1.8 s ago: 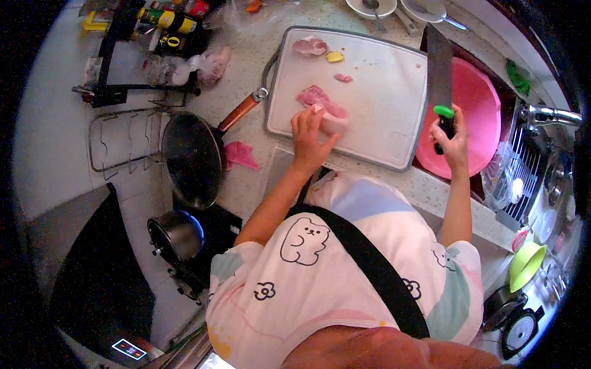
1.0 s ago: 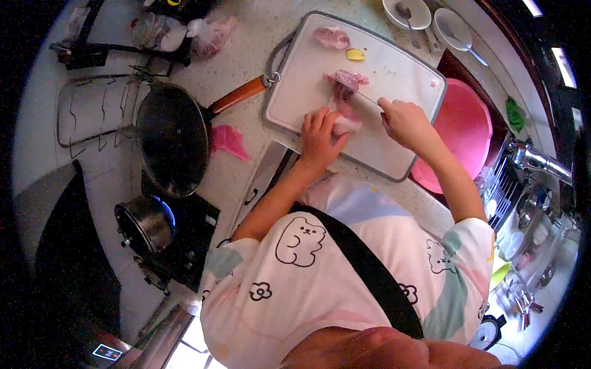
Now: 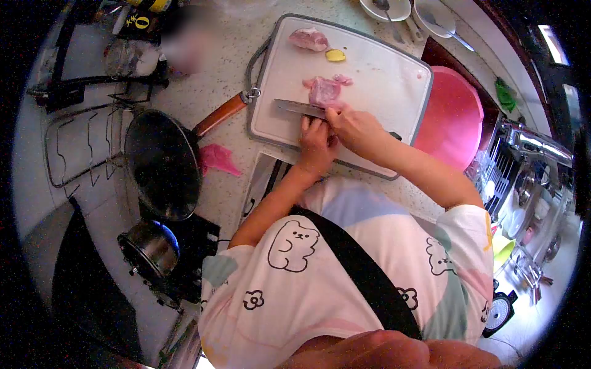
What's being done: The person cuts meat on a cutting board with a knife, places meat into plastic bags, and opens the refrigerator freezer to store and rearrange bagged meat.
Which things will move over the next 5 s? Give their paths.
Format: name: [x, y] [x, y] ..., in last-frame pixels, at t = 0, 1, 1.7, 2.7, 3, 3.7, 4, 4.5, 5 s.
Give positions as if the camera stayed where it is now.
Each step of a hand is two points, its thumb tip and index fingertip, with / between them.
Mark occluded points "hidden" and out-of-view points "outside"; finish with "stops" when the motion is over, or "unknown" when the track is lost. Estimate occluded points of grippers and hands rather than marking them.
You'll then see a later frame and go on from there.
kitchen knife with green and black handle: [319, 112] [355, 124] [345, 113] [384, 113] [367, 106] [395, 88] stops
pale fatty pork chunk: [331, 133] [333, 127] [318, 139] [330, 135] stops
lean pink pork slices: [325, 91] [325, 91] [337, 100] [340, 90] [327, 89] [298, 87] stops
clear plastic bag with meat: [186, 55] [186, 55] [186, 55] [186, 55] [186, 55] [188, 54] [180, 56] [211, 71] [208, 74]
left hand: [334, 135]/[333, 124] [328, 134]/[328, 121] [316, 142]/[314, 136] [351, 93]/[348, 89] [327, 80]/[327, 79] [172, 46]/[152, 49] [151, 52]/[150, 51] [187, 64]/[168, 54] [178, 64]/[183, 65]
right hand: [342, 123]/[341, 116] [378, 141]/[375, 132] [370, 136]/[368, 127] [405, 139]/[408, 135] [387, 132]/[385, 125] [406, 118]/[408, 100] [337, 98]/[333, 85] [193, 61]/[191, 53] [188, 68]/[183, 57]

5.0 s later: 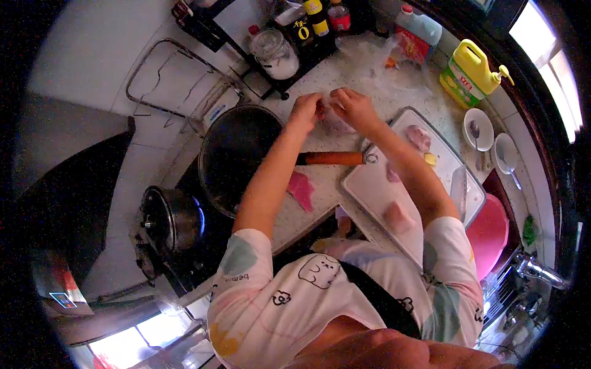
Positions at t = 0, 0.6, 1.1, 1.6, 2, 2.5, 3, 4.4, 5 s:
clear plastic bag with meat: [336, 118] [334, 118] [343, 113] [344, 105] [362, 94] [423, 175] [462, 243] [463, 287] [465, 278]
left hand: [319, 93]/[322, 98] [323, 96]/[325, 102] [327, 96]/[328, 95] [318, 77]/[325, 80] [335, 98]/[330, 68] [429, 168]/[428, 151] [479, 240]/[469, 239] [488, 285]/[479, 284] [472, 288]/[476, 274]
right hand: [333, 105]/[334, 94] [332, 105]/[333, 96] [353, 85]/[353, 81] [357, 93]/[352, 94] [376, 115]/[371, 94] [442, 188]/[445, 170] [472, 255]/[463, 245] [465, 292]/[478, 283] [493, 285]/[495, 275]

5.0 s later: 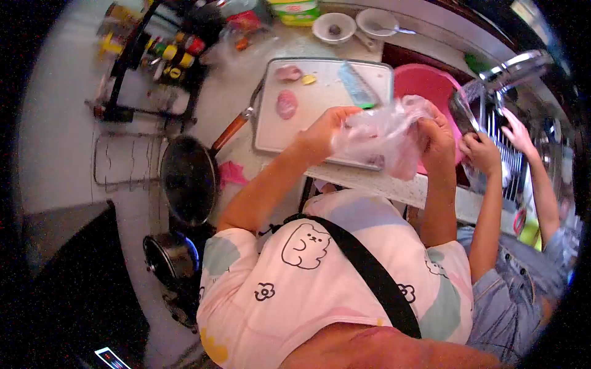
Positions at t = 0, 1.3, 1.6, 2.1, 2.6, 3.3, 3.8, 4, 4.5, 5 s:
clear plastic bag with meat: [388, 137] [204, 108] [197, 96] [207, 108] [199, 106] [196, 100] [199, 100] [199, 104] [205, 105] [188, 91]
left hand: [371, 132]/[375, 120] [191, 103]/[191, 103] [163, 103]/[174, 99] [195, 123]/[196, 125] [182, 118]/[186, 116] [169, 111]/[177, 108] [171, 114]/[178, 113] [168, 98]/[185, 97] [163, 111]/[182, 103] [209, 99]/[185, 88]
right hand: [419, 116]/[412, 105] [182, 90]/[188, 86] [192, 66]/[192, 65] [216, 69]/[215, 72] [221, 88]/[217, 75] [212, 59]/[204, 56] [216, 67]/[209, 63] [185, 93]/[183, 82] [177, 102]/[179, 95] [136, 79]/[129, 78]

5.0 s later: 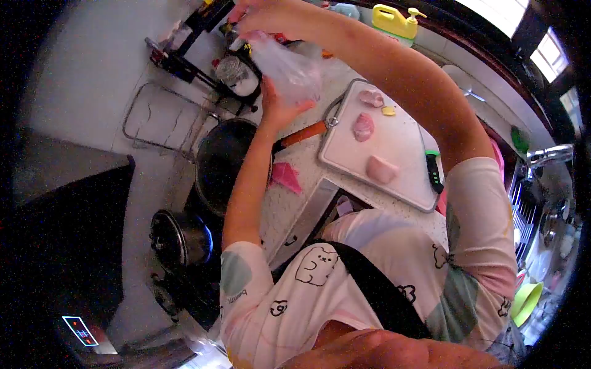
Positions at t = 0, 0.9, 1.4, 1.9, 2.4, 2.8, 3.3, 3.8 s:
clear plastic bag with meat: [291, 76] [458, 104] [470, 140] [478, 284] [469, 356] [505, 324] [464, 185] [496, 299]
left hand: [304, 94]/[279, 71] [428, 87]/[436, 81] [452, 106]/[448, 94] [493, 268]/[488, 268] [479, 352]/[476, 345] [515, 327]/[517, 319] [479, 171]/[482, 169] [494, 290]/[495, 290]
right hand: [240, 33]/[233, 29] [531, 89]/[523, 63] [463, 225]/[460, 209] [489, 292]/[494, 290] [467, 355]/[473, 359] [458, 350]/[465, 351] [466, 322]/[469, 319] [489, 308]/[496, 308]

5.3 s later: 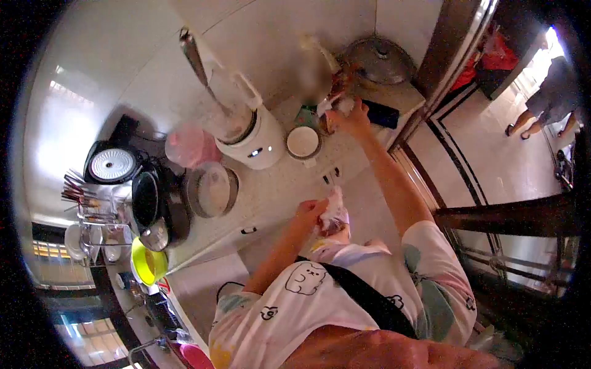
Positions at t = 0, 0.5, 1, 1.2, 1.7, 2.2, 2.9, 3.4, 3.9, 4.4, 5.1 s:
clear plastic bag with meat: [333, 212] [374, 175] [495, 140] [485, 136] [501, 111] [515, 106] [465, 50] [441, 13] [467, 25] [526, 46] [501, 87]
red goji berry packet: [338, 90] [379, 79] [536, 126] [534, 125] [533, 139] [530, 131] [531, 109] [534, 72] [536, 71] [533, 72] [517, 66]
refrigerator door with shelves: hidden hidden hidden hidden hidden [513, 49] [513, 49] outside outside outside [477, 7]
left hand: [324, 201]/[325, 210] [372, 165]/[367, 175] [494, 128]/[492, 136] [488, 120]/[485, 127] [503, 98]/[502, 104] [512, 90]/[514, 96] [465, 36]/[460, 39] outside [458, 0]/[451, 5] [521, 33]/[515, 33] [494, 78]/[498, 87]
right hand: [333, 109]/[358, 99] [384, 89]/[387, 75] [540, 132]/[538, 128] [537, 129]/[536, 127] [537, 143]/[538, 145] [533, 136]/[533, 119] [536, 113]/[534, 105] [539, 75]/[533, 68] [539, 71]/[535, 66] [536, 74]/[528, 62] [517, 58]/[513, 46]

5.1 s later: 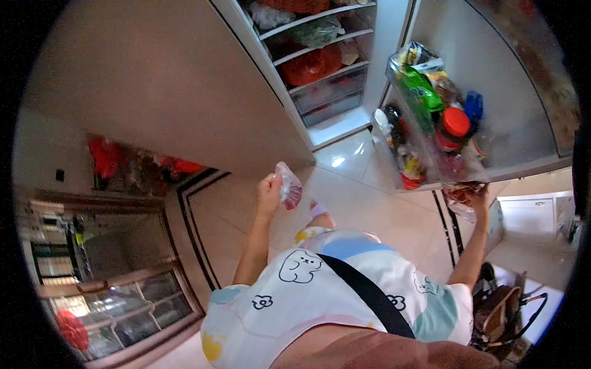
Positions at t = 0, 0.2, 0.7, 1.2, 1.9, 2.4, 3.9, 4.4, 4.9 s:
clear plastic bag with meat: [289, 187] [280, 174] [276, 174] [271, 196] [273, 186] [266, 191] [286, 161] [306, 161] [315, 212]
red goji berry packet: [461, 197] [458, 200] [333, 120] [323, 109] [343, 107] [340, 103] hidden hidden hidden
refrigerator door with shelves: [480, 106] [488, 116] [463, 145] [463, 145] [463, 145] [463, 145] [463, 145] [476, 94] [491, 107]
left hand: [279, 176]/[283, 184] [273, 165]/[274, 171] [264, 172]/[266, 175] [258, 195]/[257, 196] [259, 182]/[260, 186] [253, 188]/[254, 189] [273, 149]/[278, 155] [290, 148]/[295, 156] [294, 191]/[298, 200]
right hand: [467, 191]/[480, 176] [467, 193]/[482, 185] [334, 123]/[335, 116] [328, 104]/[329, 98] [349, 104]/[348, 103] [328, 111]/[334, 105] [445, 174]/[449, 174] [509, 154]/[505, 147] [489, 194]/[489, 191]

